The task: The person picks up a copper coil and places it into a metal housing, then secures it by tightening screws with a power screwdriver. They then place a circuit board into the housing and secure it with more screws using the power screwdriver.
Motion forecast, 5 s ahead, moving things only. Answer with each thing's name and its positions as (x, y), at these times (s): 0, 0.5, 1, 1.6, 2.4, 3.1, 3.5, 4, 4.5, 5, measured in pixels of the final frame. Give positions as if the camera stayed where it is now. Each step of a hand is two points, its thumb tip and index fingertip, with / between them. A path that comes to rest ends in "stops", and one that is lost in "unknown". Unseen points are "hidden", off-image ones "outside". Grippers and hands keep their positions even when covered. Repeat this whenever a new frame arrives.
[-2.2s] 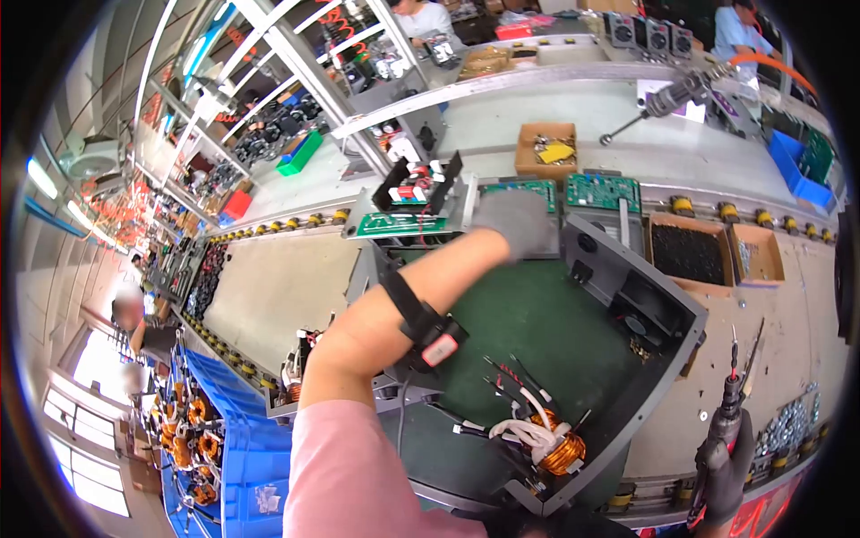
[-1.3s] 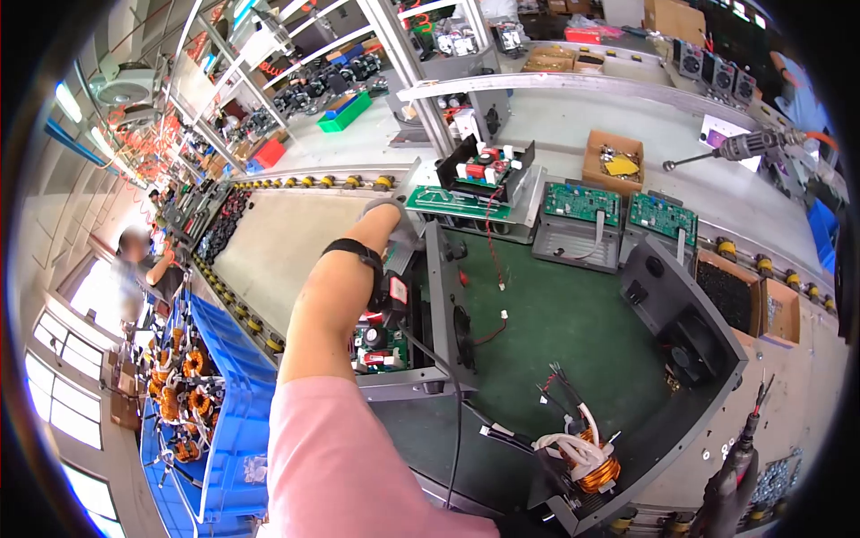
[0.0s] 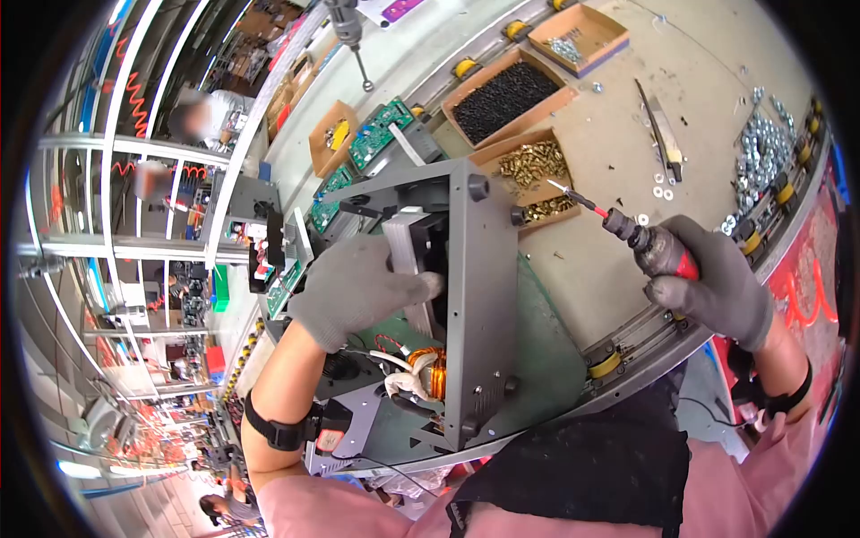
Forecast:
red and black power screwdriver: (661, 253) (646, 246) (610, 248) (609, 249) (605, 242) (598, 229) (597, 265) (577, 301) (602, 295) (614, 347)
left hand: (432, 284)/(388, 279) (455, 288)/(452, 262) (446, 286)/(456, 262) (447, 287)/(453, 261) (455, 285)/(455, 258) (447, 270)/(451, 251) (399, 242)/(417, 217) (410, 254)/(429, 220) (385, 235)/(414, 216) (450, 331)/(457, 310)
right hand: (649, 293)/(660, 246) (646, 284)/(656, 242) (632, 294)/(622, 235) (632, 295)/(622, 234) (632, 280)/(621, 225) (612, 251)/(610, 210) (590, 312)/(598, 237) (572, 350)/(580, 270) (602, 346)/(606, 262) (632, 394)/(626, 327)

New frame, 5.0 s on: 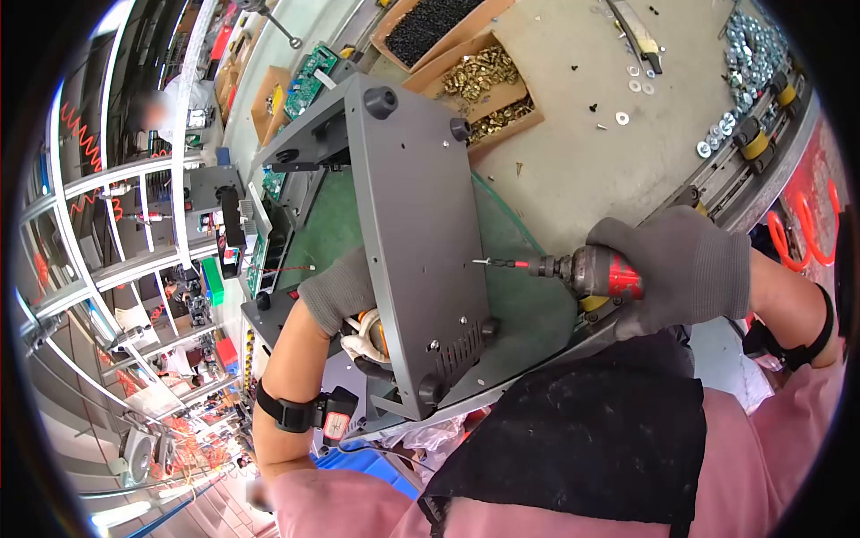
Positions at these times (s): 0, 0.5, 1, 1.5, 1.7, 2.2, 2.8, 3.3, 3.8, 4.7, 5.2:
red and black power screwdriver: (599, 272) (594, 271) (587, 274) (571, 268) (564, 267) (521, 235) (467, 258) (416, 279) (408, 267) (538, 132) (627, 152)
green circuit board with red capacitors: (228, 222) (228, 222) (228, 222) (228, 222) (228, 222) (228, 222) (228, 222) (228, 222) (228, 222) (239, 211) (330, 216)
left hand: (407, 276)/(415, 250) (401, 265)/(417, 251) (403, 260)/(415, 249) (380, 253)/(387, 230) (326, 224)/(339, 196) (288, 219)/(321, 202) (265, 209)/(313, 204) (237, 221)/(289, 203) (247, 207)/(294, 186) (259, 269)/(245, 267) (325, 309)/(315, 298)
right hand: (628, 330)/(612, 245) (622, 327)/(600, 243) (619, 327)/(598, 245) (606, 299)/(589, 241) (596, 293)/(582, 241) (520, 308)/(519, 193) (464, 327)/(467, 221) (409, 354)/(437, 253) (389, 336)/(427, 234) (515, 198)/(535, 114) (624, 217)/(616, 145)

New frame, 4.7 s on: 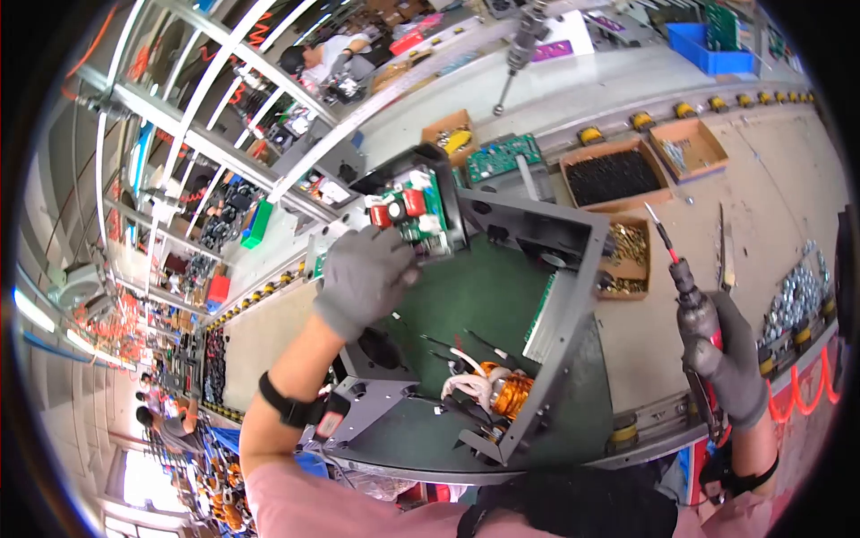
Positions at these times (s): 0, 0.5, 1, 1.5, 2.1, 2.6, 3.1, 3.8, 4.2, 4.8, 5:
red and black power screwdriver: (699, 325) (711, 346) (686, 347) (684, 338) (681, 332) (674, 314) (694, 319) (645, 364) (665, 365) (655, 398) (654, 393)
green circuit board with red capacitors: (407, 211) (499, 280) (507, 288) (513, 291) (514, 294) (520, 293) (544, 327) (544, 327) (544, 327) (522, 297) (524, 297)
left hand: (413, 274)/(403, 263) (468, 346)/(474, 334) (477, 350)/(487, 336) (482, 355)/(495, 343) (476, 359)/(492, 343) (479, 355)/(492, 342) (491, 302)/(492, 271) (522, 319)/(557, 243) (546, 301)/(584, 252) (487, 313)/(504, 284) (494, 309)/(514, 290)
right hand: (696, 347)/(689, 313) (705, 372)/(703, 341) (680, 399)/(689, 334) (683, 388)/(690, 326) (687, 380)/(690, 316) (690, 338)/(685, 293) (684, 347)/(698, 289) (634, 401)/(649, 336) (649, 408)/(664, 340) (658, 444)/(661, 379) (661, 427)/(660, 372)

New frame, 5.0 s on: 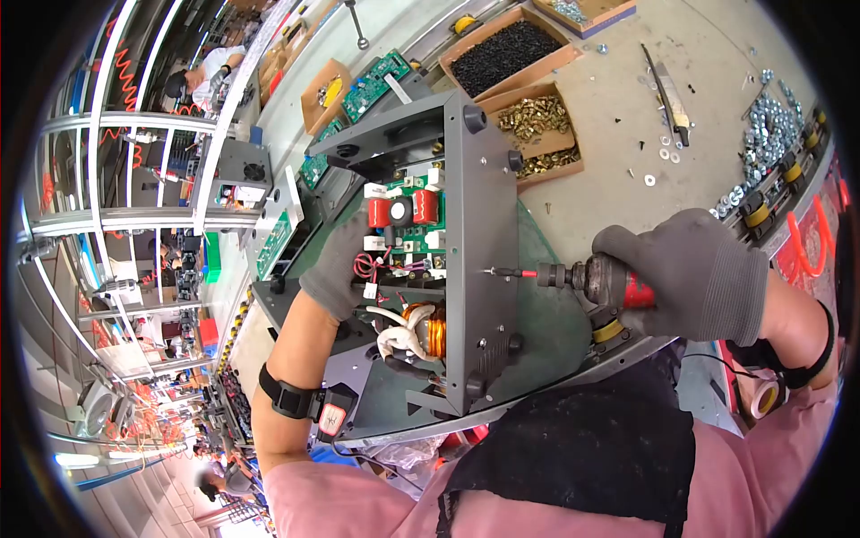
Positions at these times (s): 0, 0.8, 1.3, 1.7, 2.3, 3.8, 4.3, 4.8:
red and black power screwdriver: (614, 282) (835, 256) hidden hidden hidden hidden hidden (839, 302)
gray metal housing with copper coil: (462, 242) (462, 242) (462, 242) (533, 154) (696, 51) (757, 147) (794, 188) (659, 72)
gray metal housing with copper coil: (325, 356) (325, 356) (310, 367) (312, 365) (422, 293) (502, 267) (454, 340) (470, 344)
aluminum heatsink module: hidden hidden hidden hidden hidden (762, 166) (811, 186) (663, 46)
green circuit board with red capacitors: (404, 221) (403, 223) (403, 223) (507, 133) (726, 33) hidden hidden hidden
left hand: (395, 243)/(410, 215) (266, 314)/(264, 295) (293, 360)/(275, 334) (284, 355)/(266, 332) (332, 394)/(352, 366) (347, 260)/(348, 257) (311, 314)/(305, 310) (319, 365)/(319, 369)

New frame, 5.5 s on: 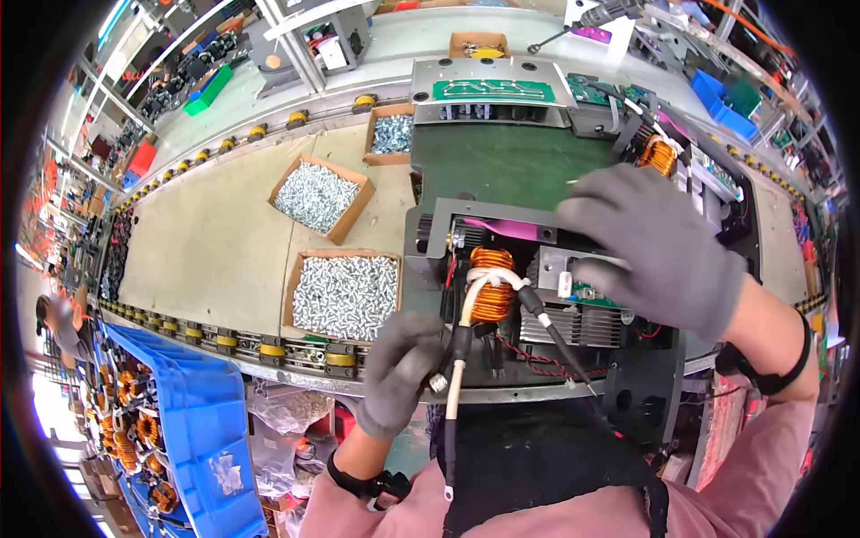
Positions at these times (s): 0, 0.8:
gray metal housing with copper coil: (558, 303) (531, 316)
left hand: (420, 349)/(425, 328) (446, 304)/(450, 286)
right hand: (592, 264)/(582, 221) (508, 237)/(487, 220)

